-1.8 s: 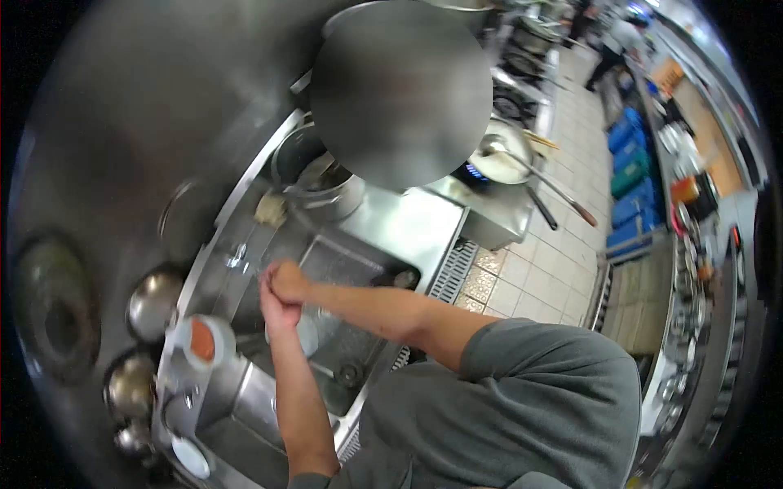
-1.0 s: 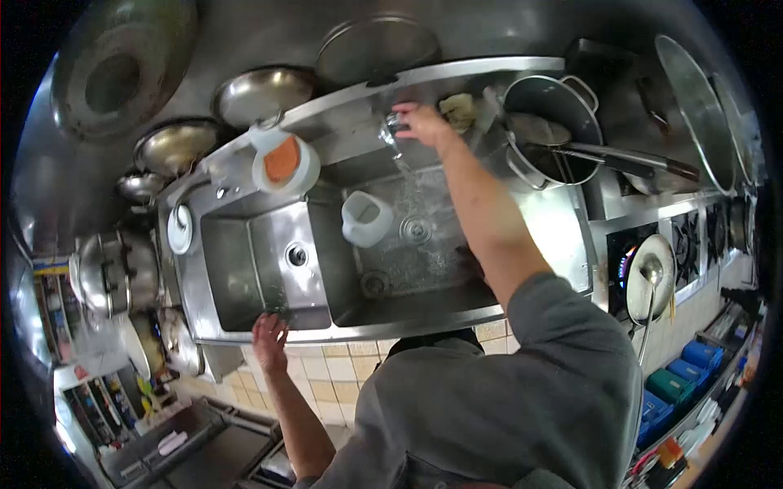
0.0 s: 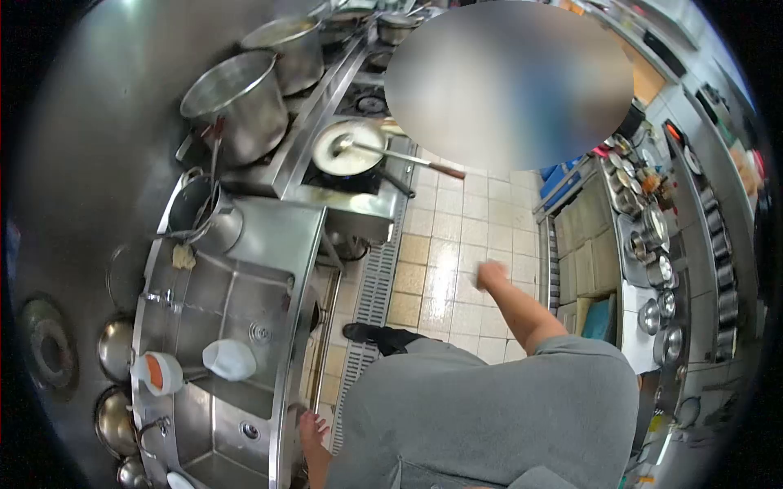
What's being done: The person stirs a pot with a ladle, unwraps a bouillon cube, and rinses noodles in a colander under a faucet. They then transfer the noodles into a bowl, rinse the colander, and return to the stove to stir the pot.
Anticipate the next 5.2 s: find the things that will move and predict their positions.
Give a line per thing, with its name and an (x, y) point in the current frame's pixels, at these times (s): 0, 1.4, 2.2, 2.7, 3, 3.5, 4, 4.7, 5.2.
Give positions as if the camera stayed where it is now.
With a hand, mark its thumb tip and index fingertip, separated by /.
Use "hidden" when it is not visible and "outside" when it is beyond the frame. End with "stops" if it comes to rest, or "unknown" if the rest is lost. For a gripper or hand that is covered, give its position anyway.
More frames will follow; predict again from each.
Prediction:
long metal ladle with wooden handle: (394, 155) (389, 146) (399, 133) (406, 116) (397, 110) (381, 120) (396, 128) (399, 113) (389, 115)
left hand: (314, 411)/(313, 408) (394, 169)/(401, 175) (409, 149)/(419, 154) (435, 228)/(437, 233) (495, 290)/(500, 292) (477, 277)/(478, 282) (482, 281)/(483, 286) (474, 288)/(473, 293) (477, 288)/(477, 293)
right hand: (473, 279)/(474, 273) (427, 149)/(424, 144) (427, 115)/(430, 118) (436, 97)/(435, 102) (436, 96)/(436, 99) (418, 104)/(412, 103) (427, 101)/(426, 108) (437, 93)/(433, 97) (431, 102)/(420, 102)

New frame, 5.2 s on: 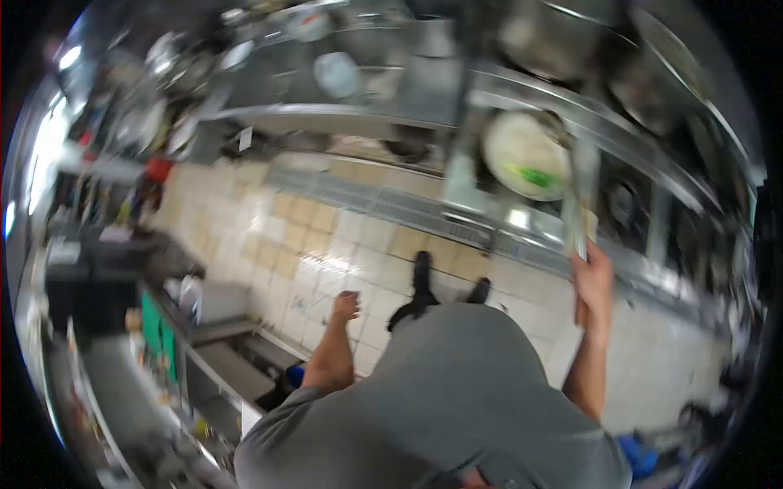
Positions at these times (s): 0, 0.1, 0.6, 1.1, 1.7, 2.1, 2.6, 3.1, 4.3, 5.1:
long metal ladle with wooden handle: (575, 202) (582, 205) (560, 206) (569, 201) (533, 194) (523, 160) (447, 111) (423, 82) (442, 120) (532, 197)
left hand: (357, 289)/(356, 291) (357, 290)/(358, 293) (359, 289)/(359, 291) (361, 274)/(358, 274) (318, 222)/(316, 224) (312, 99)/(310, 95) outside (315, 11)/(313, 4) (332, 93)/(331, 89) (306, 141)/(298, 129)
right hand: (576, 252)/(578, 235) (581, 248)/(587, 230) (564, 234)/(558, 238) (579, 239)/(568, 236) (512, 252)/(512, 250) (499, 215)/(501, 212) (418, 141)/(417, 144) (390, 105)/(401, 109) (397, 139)/(417, 146) (503, 231)/(513, 227)

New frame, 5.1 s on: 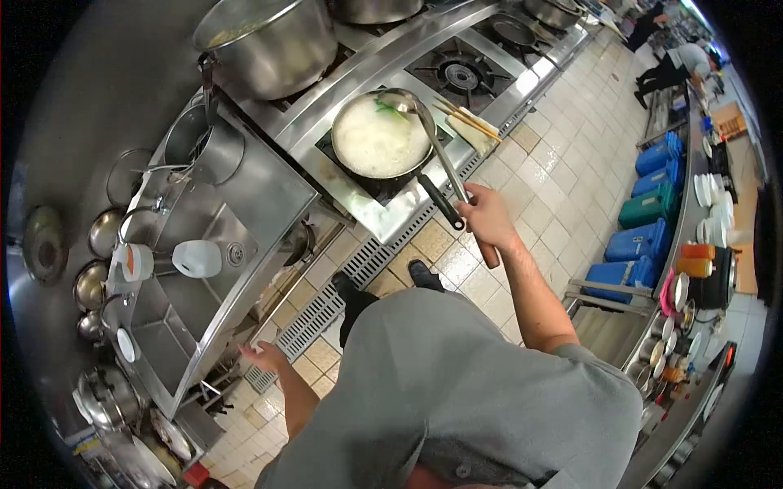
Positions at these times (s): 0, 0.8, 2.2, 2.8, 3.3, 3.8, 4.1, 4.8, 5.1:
long metal ladle with wooden handle: (442, 156) (446, 167) (452, 159) (439, 178) (439, 141) (436, 149) (432, 165) (448, 156) (447, 143)
left hand: (254, 340)/(238, 342) (324, 371)/(319, 371) (331, 364)/(328, 362) (323, 360)/(320, 358) (325, 364)/(326, 364) (323, 364)/(321, 361) (327, 366)/(325, 364) (323, 356)/(319, 354) (325, 359)/(322, 358)
right hand: (460, 201)/(457, 190) (471, 189)/(462, 190) (471, 198)/(466, 190) (468, 201)/(459, 204) (468, 192)/(460, 182) (458, 179)/(455, 176) (461, 183)/(450, 186) (477, 196)/(465, 190) (475, 193)/(466, 171)

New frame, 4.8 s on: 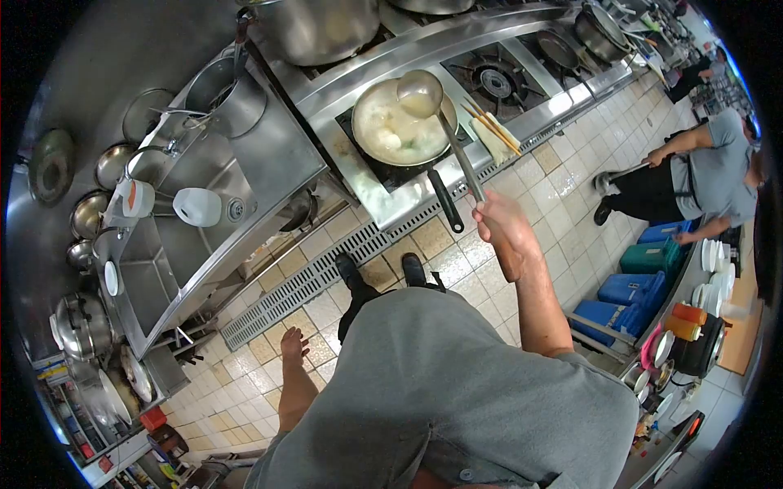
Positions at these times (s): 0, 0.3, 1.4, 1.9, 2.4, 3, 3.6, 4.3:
long metal ladle with wooden handle: (461, 156) (462, 144) (461, 153) (460, 140) (452, 173) (453, 151) (440, 144) (473, 182)
right hand: (480, 203)/(470, 194) (480, 200)/(476, 176) (482, 190)/(475, 188) (476, 197)/(471, 181) (483, 230)/(474, 210) (475, 203)/(473, 180) (475, 187)/(469, 167) (503, 230)/(498, 204)

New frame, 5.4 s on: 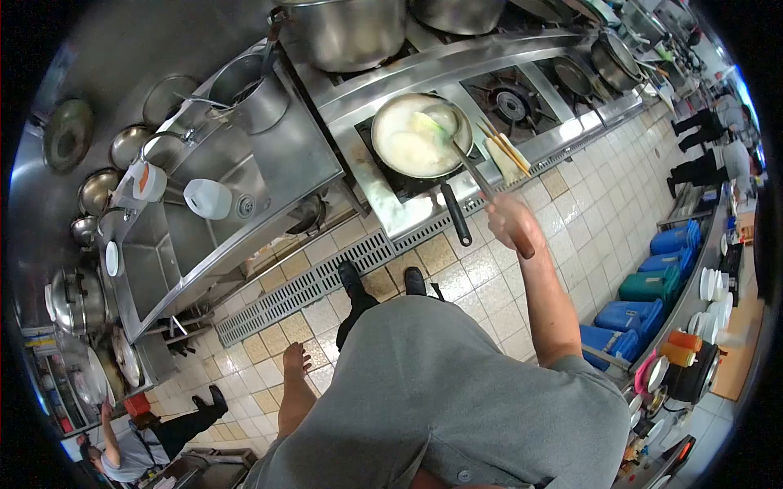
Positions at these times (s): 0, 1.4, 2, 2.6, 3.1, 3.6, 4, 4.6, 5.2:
long metal ladle with wooden handle: (475, 174) (453, 168) (450, 179) (451, 185) (480, 182) (508, 174) (465, 217) (418, 243) (257, 330)
left hand: (301, 341)/(301, 340) (298, 332)/(296, 330) (296, 327)/(294, 325) (299, 331)/(298, 328) (302, 333)/(302, 331) (306, 334)/(306, 333) (309, 340)/(305, 333) (320, 415)/(316, 410) (295, 420)/(293, 417)
right hand: (497, 197)/(487, 197) (479, 200)/(462, 196) (477, 216)/(457, 206) (478, 223)/(453, 210) (487, 223)/(478, 212) (508, 233)/(507, 212) (469, 267)/(463, 256) (438, 288)/(433, 270) (272, 348)/(282, 354)

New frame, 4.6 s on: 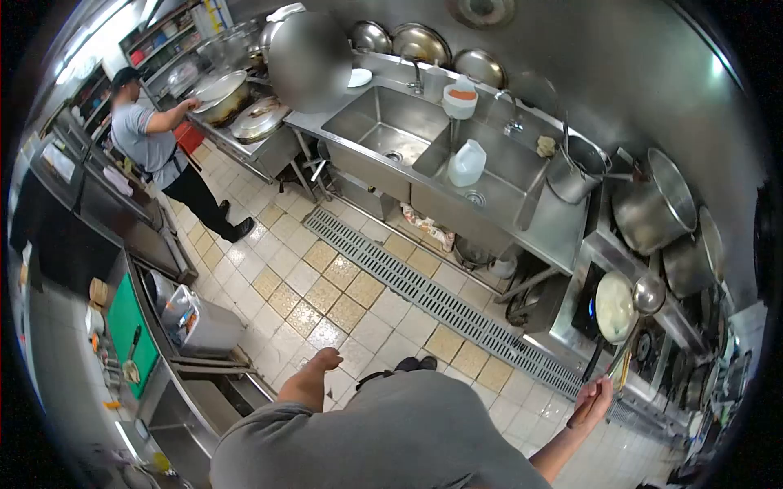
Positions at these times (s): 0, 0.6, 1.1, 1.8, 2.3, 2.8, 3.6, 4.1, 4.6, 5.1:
long metal ladle with wooden handle: (624, 346) (501, 279) (429, 292) (411, 277) (362, 205) (303, 265) (265, 223) (244, 230) (225, 236) (208, 243)
left hand: (342, 356)/(339, 349) (321, 333)/(317, 329) (252, 298)/(252, 297) (267, 233)/(266, 232) (246, 216)/(247, 218) (230, 178)/(232, 177) (226, 172)/(231, 172) (220, 176)/(225, 177) (227, 141)/(234, 141) (198, 138)/(210, 134)
right hand: (607, 374)/(610, 365) (491, 298)/(494, 309) (424, 290)/(422, 294) (408, 275)/(407, 279) (357, 216)/(356, 218) (293, 266)/(294, 270) (261, 227)/(255, 228) (219, 221)/(214, 223) (222, 237)/(218, 240) (203, 244)/(200, 247)

